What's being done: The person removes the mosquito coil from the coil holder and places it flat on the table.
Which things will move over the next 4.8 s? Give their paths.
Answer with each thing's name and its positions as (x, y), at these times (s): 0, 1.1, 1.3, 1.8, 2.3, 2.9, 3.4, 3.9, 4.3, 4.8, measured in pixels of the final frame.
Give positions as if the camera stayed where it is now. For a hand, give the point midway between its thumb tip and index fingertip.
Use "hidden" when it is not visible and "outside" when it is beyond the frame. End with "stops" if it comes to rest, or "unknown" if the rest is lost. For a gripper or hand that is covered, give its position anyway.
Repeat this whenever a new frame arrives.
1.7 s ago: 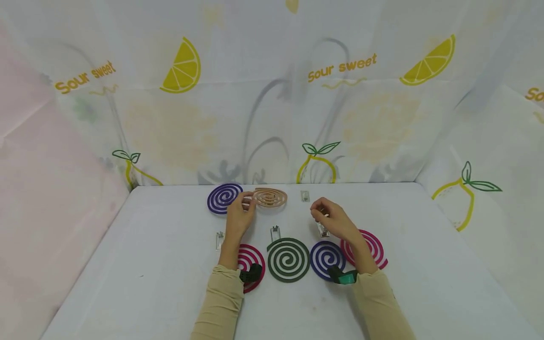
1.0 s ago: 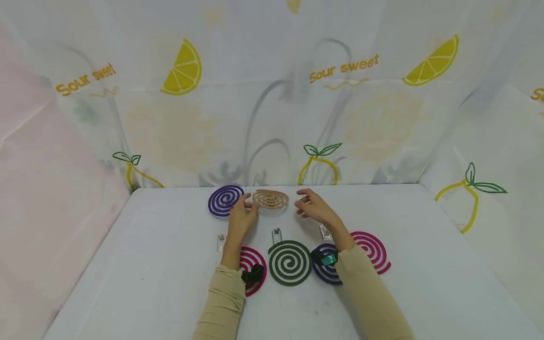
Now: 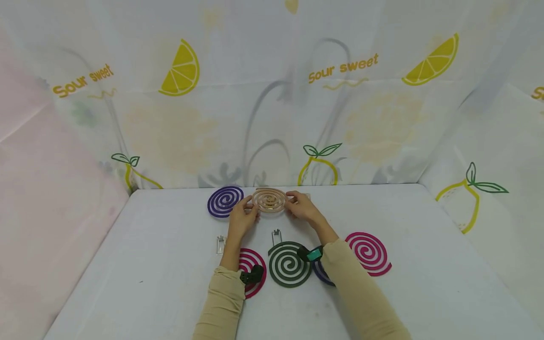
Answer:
tan mosquito coil: (269, 199) (270, 198) (270, 198) (271, 197) (275, 200) (281, 203) (288, 202) (292, 201) (296, 202) (300, 202)
left hand: (249, 201) (250, 199) (250, 199) (250, 198) (252, 199) (258, 202) (265, 202) (271, 201) (274, 201) (278, 203)
right hand: (281, 199) (281, 197) (281, 196) (283, 196) (288, 199) (293, 202) (301, 198) (307, 197) (310, 197) (314, 197)

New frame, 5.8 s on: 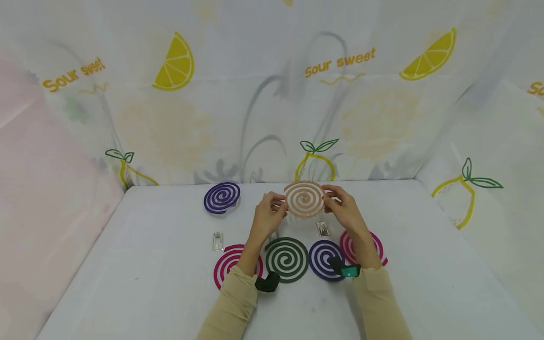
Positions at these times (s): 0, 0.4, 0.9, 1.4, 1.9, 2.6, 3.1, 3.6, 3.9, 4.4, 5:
tan mosquito coil: (303, 198) (306, 199) (310, 200) (315, 201) (321, 200) (327, 202) (330, 204) (333, 206) (335, 208) (338, 210) (338, 212)
left hand: (282, 202) (285, 202) (290, 204) (294, 203) (299, 203) (306, 204) (310, 206) (313, 209) (315, 209) stops
right hand: (319, 193) (322, 193) (326, 193) (330, 192) (336, 193) (342, 195) (347, 198) (350, 201) (352, 204) (353, 207) (353, 208)

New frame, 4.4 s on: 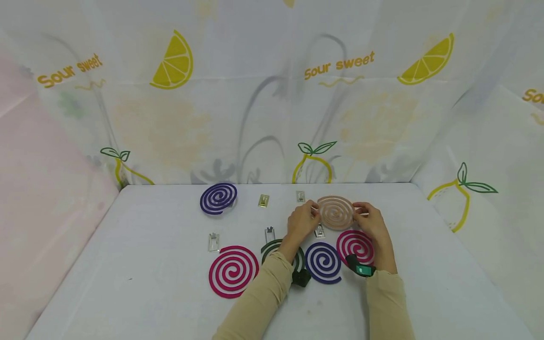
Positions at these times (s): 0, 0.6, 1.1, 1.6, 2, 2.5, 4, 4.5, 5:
left hand: (314, 212) (316, 212) (316, 214) (316, 214) (311, 212) (303, 208) (268, 200) (256, 195) (245, 194)
right hand: (350, 210) (350, 211) (351, 213) (353, 212) (351, 207) (342, 204) (318, 203) (313, 203) (305, 205)

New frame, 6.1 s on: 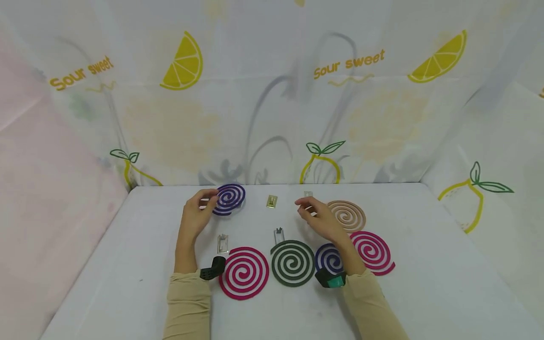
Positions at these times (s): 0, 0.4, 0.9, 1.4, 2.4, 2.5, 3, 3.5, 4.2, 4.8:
left hand: (211, 195) (201, 199) (199, 200) (199, 201) (200, 201) (201, 200) (199, 199) (196, 198) (195, 198) (190, 199)
right hand: (293, 208) (284, 207) (259, 201) (237, 199) (237, 200) (237, 199) (236, 199) (236, 197) (239, 196) (235, 198)

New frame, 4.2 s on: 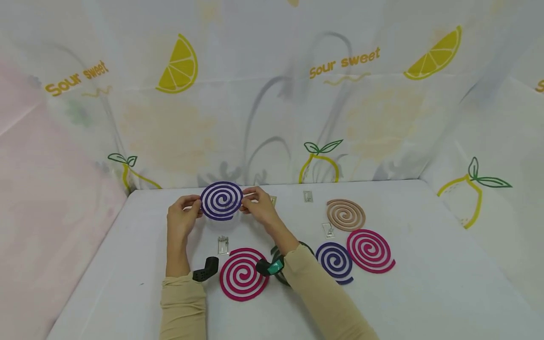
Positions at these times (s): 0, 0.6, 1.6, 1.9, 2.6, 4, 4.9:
purple mosquito coil: (222, 200) (217, 204) (201, 221) (199, 226) (196, 237) (196, 257) (196, 259)
left hand: (194, 200) (188, 202) (175, 213) (174, 218) (171, 228) (174, 246) (175, 249)
right hand: (238, 197) (234, 199) (218, 213) (217, 218) (214, 230) (214, 250) (214, 251)

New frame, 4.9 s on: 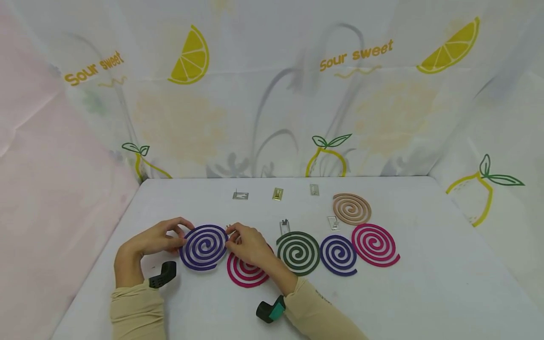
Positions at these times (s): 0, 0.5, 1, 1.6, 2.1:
left hand: (185, 237) (183, 242) (183, 245) stops

